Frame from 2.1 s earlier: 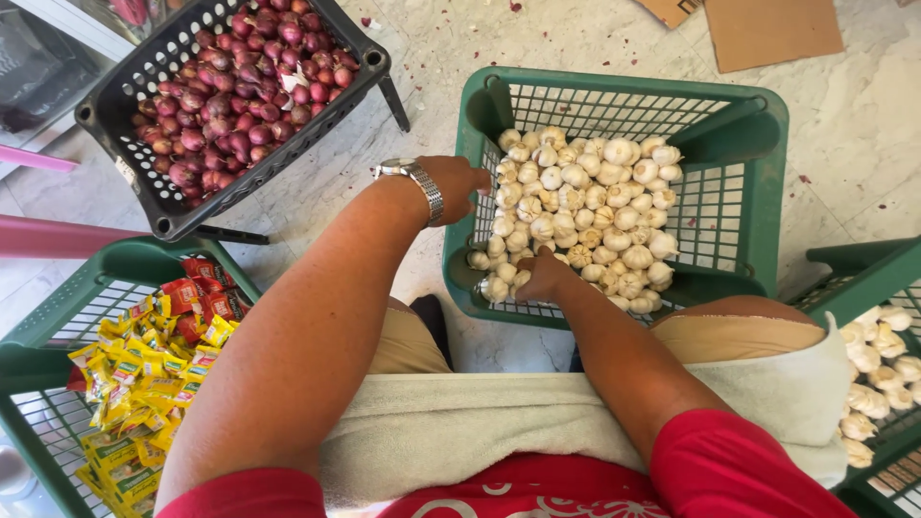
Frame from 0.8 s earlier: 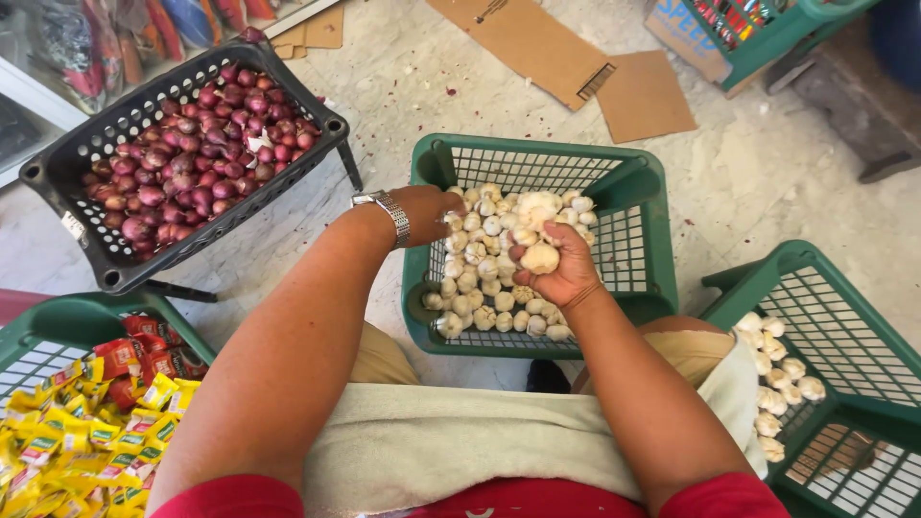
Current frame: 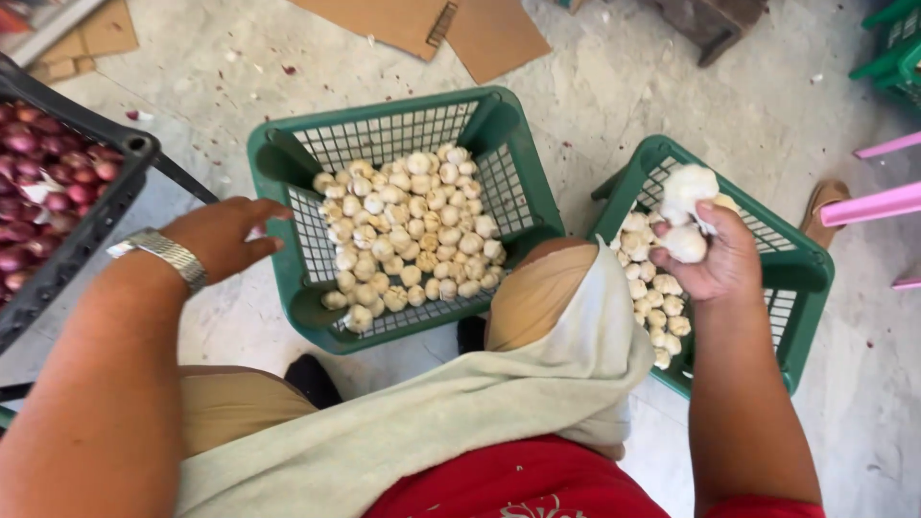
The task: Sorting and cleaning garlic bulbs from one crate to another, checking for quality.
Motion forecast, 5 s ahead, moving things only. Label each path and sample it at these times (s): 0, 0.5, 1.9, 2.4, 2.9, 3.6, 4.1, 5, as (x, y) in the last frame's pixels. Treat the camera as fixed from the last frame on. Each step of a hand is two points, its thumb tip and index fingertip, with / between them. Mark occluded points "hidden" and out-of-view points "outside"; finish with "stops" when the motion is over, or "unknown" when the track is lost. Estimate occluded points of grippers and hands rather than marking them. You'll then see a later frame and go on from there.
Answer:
handful of white garlic bulbs: (688, 211) (695, 325) (696, 315) hidden hidden hidden hidden hidden
left hand: (278, 247)/(286, 219) (272, 253)/(280, 224) (266, 259)/(274, 233) (281, 265)/(288, 237) (280, 264)/(292, 237) (276, 260)/(284, 234) (273, 259)/(281, 232) (266, 256)/(276, 226)
right hand: (704, 208)/(682, 190) (706, 314)/(695, 314) (703, 293)/(700, 294) (647, 155)/(653, 150) (414, 293)/(404, 281) (432, 305)/(421, 289) (422, 304)/(417, 288) (419, 187)/(404, 178)

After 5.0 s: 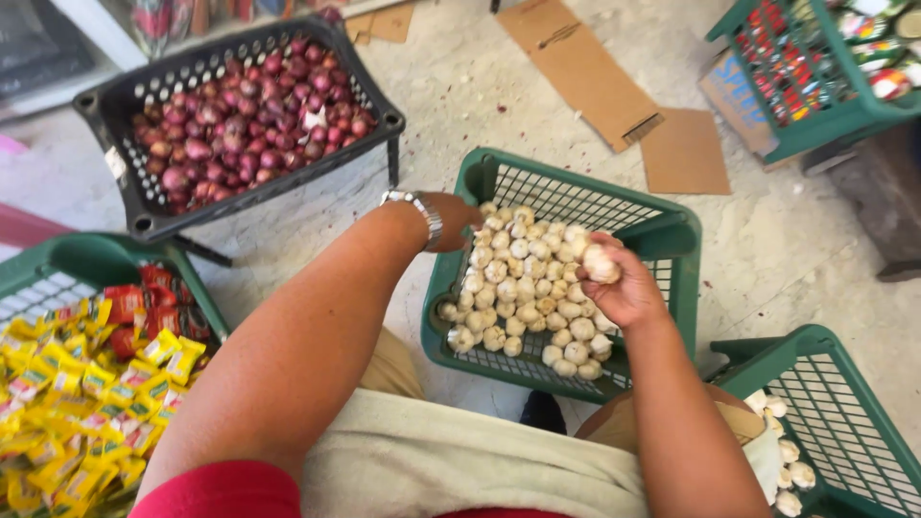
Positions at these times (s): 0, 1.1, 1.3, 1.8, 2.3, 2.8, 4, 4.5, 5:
handful of white garlic bulbs: (599, 262) outside outside hidden hidden hidden hidden hidden hidden
left hand: (461, 247)/(477, 228) (449, 251)/(464, 231) (420, 243)/(430, 222) (394, 244)/(403, 223) (430, 245)/(443, 225) (471, 239)/(486, 219) (429, 234)/(442, 209) (430, 219)/(444, 194) (428, 236)/(441, 215)
right hand: (610, 254)/(597, 241) outside outside (781, 509)/(783, 504) (820, 495)/(824, 484) (693, 502)/(717, 491) (699, 318)/(702, 298) (699, 316)/(702, 299) (695, 228)/(687, 210)

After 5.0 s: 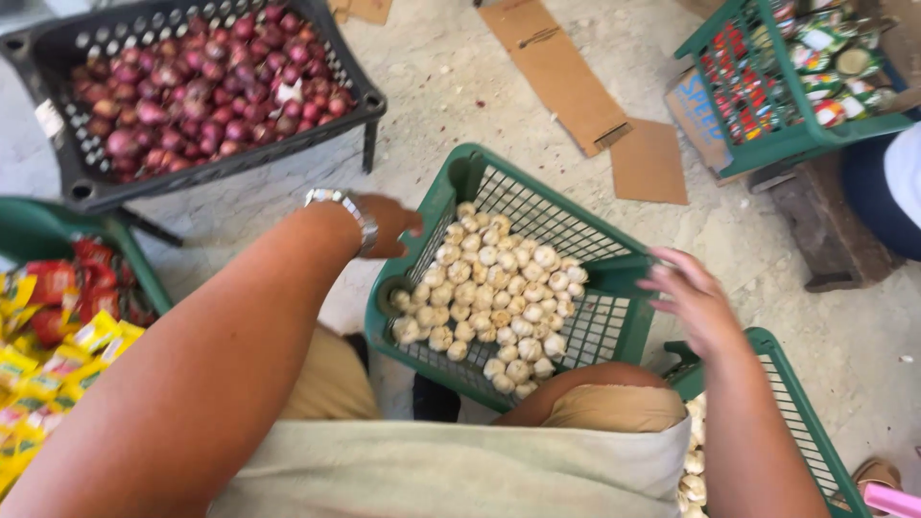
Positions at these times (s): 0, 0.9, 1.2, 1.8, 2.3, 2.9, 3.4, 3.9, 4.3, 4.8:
left hand: (402, 255)/(416, 233) (409, 263)/(426, 247) (407, 263)/(422, 247) (454, 258)/(468, 242) (456, 253)/(471, 238) (439, 270)/(454, 258) (422, 268)/(437, 254) (424, 266)/(440, 252) stops
right hand: (655, 273)/(649, 254) (497, 255)/(511, 239) (482, 265)/(500, 245) (460, 351)/(451, 325) (462, 326)/(464, 320) (558, 283)/(553, 284) (546, 274)/(572, 276) (548, 268)/(559, 269) (526, 271)/(546, 271) (528, 257)/(532, 260)

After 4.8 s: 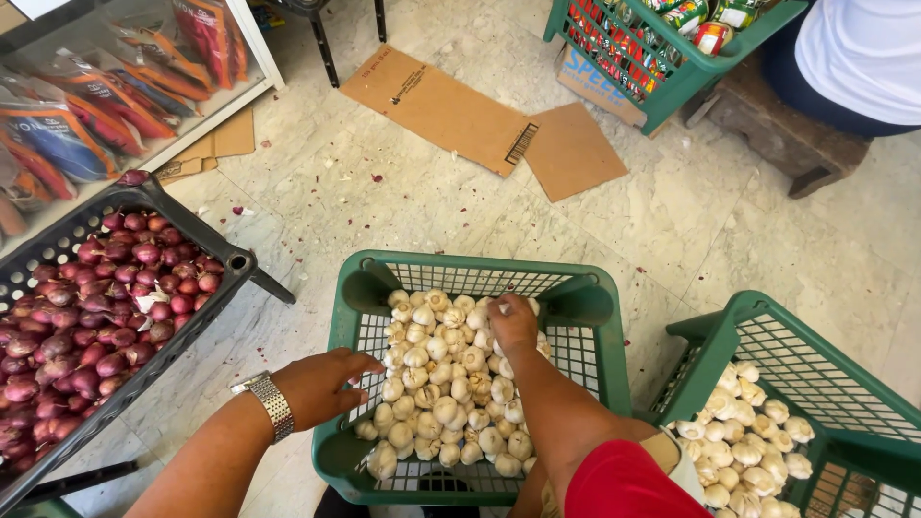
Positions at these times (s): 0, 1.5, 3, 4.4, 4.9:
handful of white garlic bulbs: hidden hidden (462, 340) (453, 364) (454, 362)
left hand: (365, 400)/(381, 372) (375, 394)/(389, 365) (431, 362)/(457, 328) (434, 373)/(460, 324) (429, 367)/(457, 321)
right hand: (491, 309)/(498, 308) (497, 327)/(518, 308) (478, 333)/(450, 294) (452, 388)/(457, 323) (457, 387)/(474, 341)

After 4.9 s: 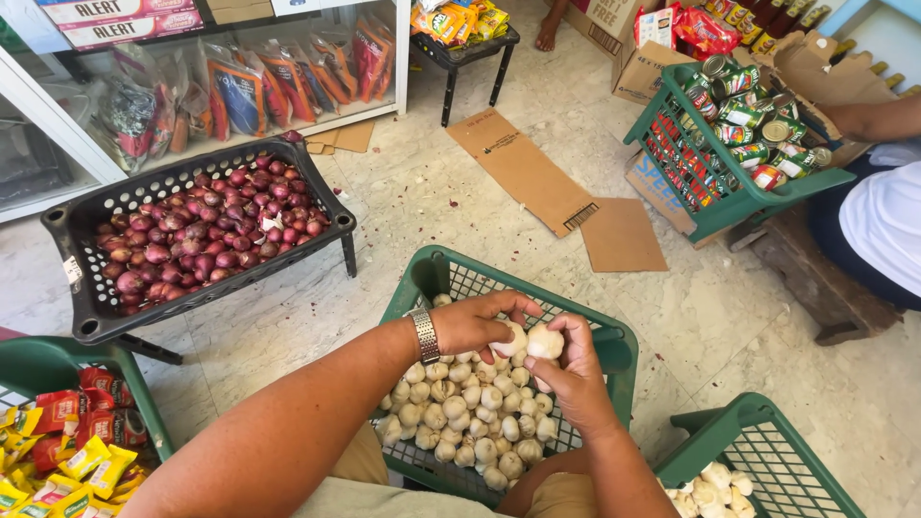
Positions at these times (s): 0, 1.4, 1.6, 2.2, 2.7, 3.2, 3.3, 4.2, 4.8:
handful of white garlic bulbs: (530, 341) (717, 435) outside outside outside hidden hidden hidden hidden
left hand: (509, 338)/(538, 313) (488, 372)/(518, 342) (476, 371)/(504, 347) (452, 367)/(473, 347) (440, 365)/(457, 347) (439, 367)/(460, 348) (440, 369)/(461, 352) (425, 368)/(443, 350) (431, 365)/(449, 349)
right hand: (528, 360)/(551, 329) (693, 442)/(719, 417) (767, 516)/(778, 508) outside outside (695, 389)/(703, 378) (631, 360)/(635, 347) (522, 361)/(543, 355) (517, 372)/(520, 360)

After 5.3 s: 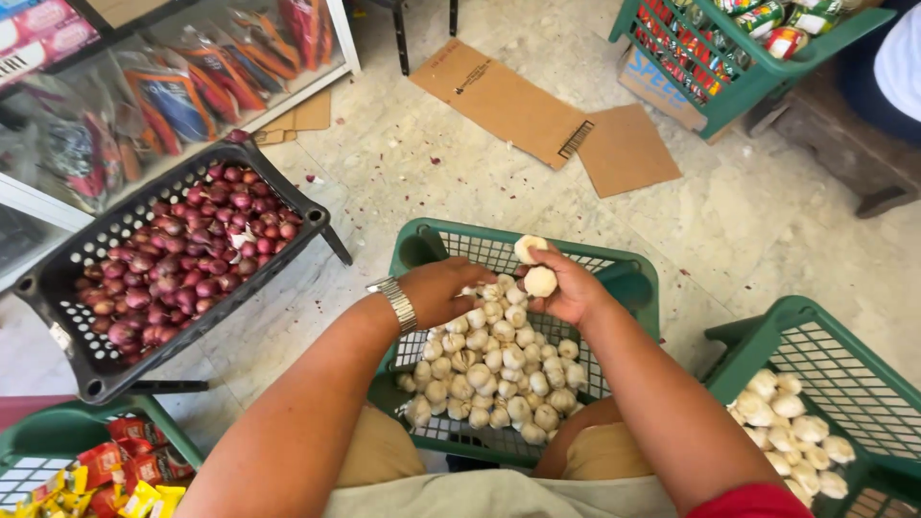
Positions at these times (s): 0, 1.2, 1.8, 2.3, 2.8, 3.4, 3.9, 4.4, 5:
handful of white garlic bulbs: (535, 266) (573, 281) (547, 296) (540, 305) (537, 312) (533, 315) (524, 327) (685, 329) (835, 517)
left hand: (475, 309)/(492, 285) (558, 336)/(583, 297) (539, 312)/(549, 285) (530, 314)/(542, 297) (523, 322)/(535, 300) (509, 298)/(529, 281) (504, 314)/(526, 279) (468, 346)/(491, 325) (451, 351)/(467, 330)
right hand: (532, 258)/(529, 253) (613, 256)/(588, 240) (542, 319)/(541, 276) (535, 331)/(530, 285) (524, 338)/(519, 297) (543, 295)/(528, 278) (511, 334)/(510, 309) (701, 316)/(691, 303) outside

